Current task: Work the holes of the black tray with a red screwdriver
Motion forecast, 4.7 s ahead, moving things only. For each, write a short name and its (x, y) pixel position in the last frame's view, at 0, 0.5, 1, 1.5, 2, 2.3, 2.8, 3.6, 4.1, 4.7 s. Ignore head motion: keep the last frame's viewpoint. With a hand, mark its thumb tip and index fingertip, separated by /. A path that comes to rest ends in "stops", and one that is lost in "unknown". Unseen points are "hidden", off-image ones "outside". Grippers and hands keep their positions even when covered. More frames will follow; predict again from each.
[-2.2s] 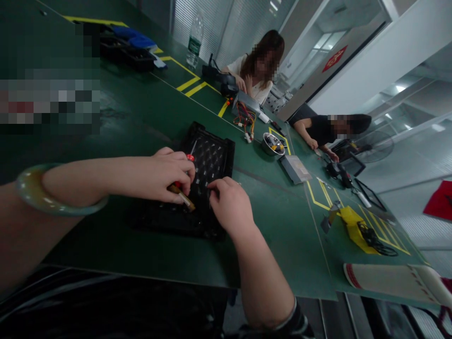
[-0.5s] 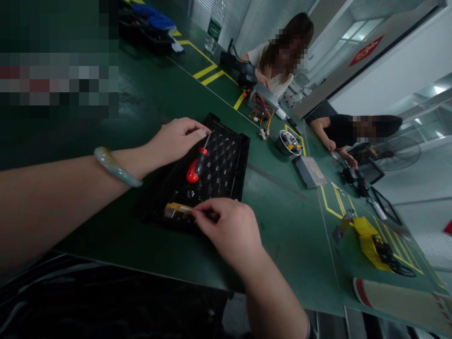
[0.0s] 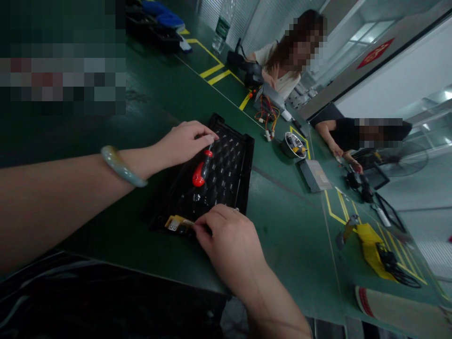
red and black screwdriver: (206, 163) (206, 163) (206, 163) (206, 163) (206, 163) (206, 163) (211, 166) (271, 219) (275, 205) (273, 205)
left hand: (213, 138)/(216, 141) (213, 144)/(215, 144) (208, 146)/(216, 145) (207, 144)/(214, 143) (208, 143)/(214, 144) (208, 144)/(214, 143) (211, 135)/(215, 138) (216, 140)/(213, 138) (210, 186)/(208, 187) (195, 201)/(191, 205)
right hand: (196, 225)/(197, 229) (203, 226)/(204, 230) (199, 225)/(199, 227) (221, 199)/(213, 201) (195, 230)/(191, 227) (203, 202)/(196, 195) (215, 182)/(200, 169) (318, 212)/(298, 196) (330, 211)/(309, 193) (327, 214)/(307, 194)

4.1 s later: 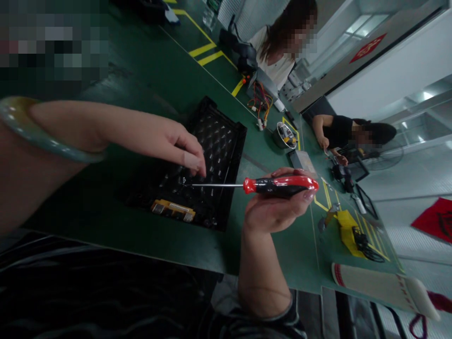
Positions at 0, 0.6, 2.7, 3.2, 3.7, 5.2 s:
red and black screwdriver: (263, 186) (261, 186) (202, 168) (200, 171) (206, 168) (277, 169)
left hand: (199, 169)/(197, 171) (184, 183)/(180, 188) (181, 128)/(184, 129) (183, 131)/(186, 127) (184, 125)/(185, 123) (175, 177)/(181, 185)

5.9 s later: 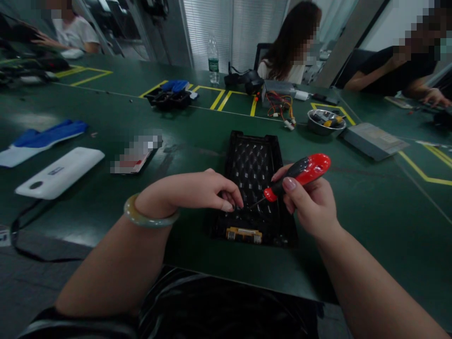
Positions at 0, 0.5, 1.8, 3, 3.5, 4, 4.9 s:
red and black screwdriver: (284, 185) (289, 181) (296, 172) (301, 174) (284, 187) (285, 187) (294, 205)
left hand: (231, 208)/(239, 209) (231, 206)/(236, 208) (234, 197)/(242, 197) (233, 196)/(236, 196) (229, 220)/(227, 222) (230, 224)/(227, 222) (229, 213)/(228, 220)
right hand: (280, 180)/(272, 182) (292, 168)/(279, 176) (309, 155)/(289, 167) (309, 158)/(293, 168) (276, 185)/(272, 186) (279, 182)/(274, 186) (292, 214)/(279, 200)

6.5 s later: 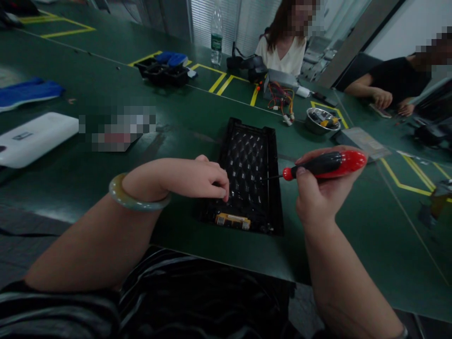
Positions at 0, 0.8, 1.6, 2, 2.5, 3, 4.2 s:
red and black screwdriver: (309, 169) (325, 166) (326, 168) (328, 168) (313, 176) (313, 175) (332, 187)
left hand: (225, 192)/(223, 201) (249, 188)/(253, 175) (246, 191)/(246, 188) (250, 182)/(247, 183) (248, 193)/(248, 194) (250, 213)/(246, 214) (247, 208)/(245, 212)
right hand: (297, 167)/(328, 158) (329, 161)/(342, 160) (332, 161)/(342, 159) (333, 164)/(349, 160) (300, 176)/(331, 162) (301, 174)/(332, 161) (321, 186)/(341, 172)

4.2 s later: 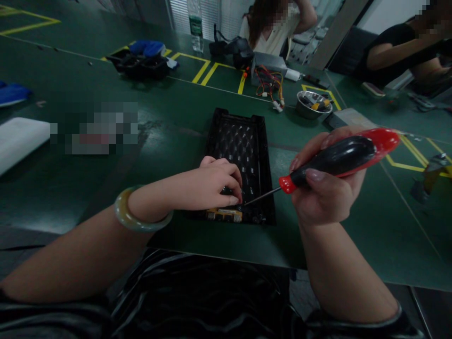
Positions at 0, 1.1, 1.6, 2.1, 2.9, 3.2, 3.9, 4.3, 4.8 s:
red and black screwdriver: (316, 169) (289, 169) (306, 150) (303, 151) (336, 166) (351, 165) (336, 180) (336, 184) (336, 186)
left hand: (238, 201)/(237, 204) (239, 206)/(240, 208) (242, 202)/(242, 205) (239, 182)/(242, 173) (244, 193)/(246, 193) (245, 212)/(246, 213) (249, 217)/(246, 213) (248, 214)/(245, 213) (249, 218)/(246, 214)
right hand: (304, 169)/(325, 153) (288, 171)/(280, 130) (298, 139)/(316, 121) (297, 139)/(311, 123) (356, 151)/(336, 134) (386, 148)/(346, 138) (346, 182)/(321, 150) (343, 191)/(322, 149) (341, 197)/(321, 152)

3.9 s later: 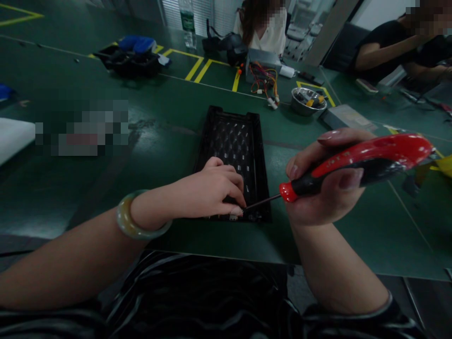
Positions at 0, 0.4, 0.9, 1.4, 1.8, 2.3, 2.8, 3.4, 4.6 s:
red and black screwdriver: (328, 176) (328, 180) (328, 182) (313, 170) (292, 162) (294, 160) (336, 152) (252, 145) (239, 161)
left hand: (244, 215)/(242, 212) (244, 213)/(241, 212) (245, 216)/(242, 212) (245, 215)/(242, 210) (245, 216)/(242, 210) (244, 213)/(245, 209) (242, 214)/(245, 212) (246, 180)/(242, 181) unknown
right hand: (336, 178)/(313, 146) (333, 186)/(313, 145) (331, 193)/(312, 148) (307, 180)/(315, 136) (306, 184)/(302, 109) (290, 175)/(301, 120) (352, 144)/(362, 95) (253, 159)/(247, 145) (260, 157)/(264, 150)

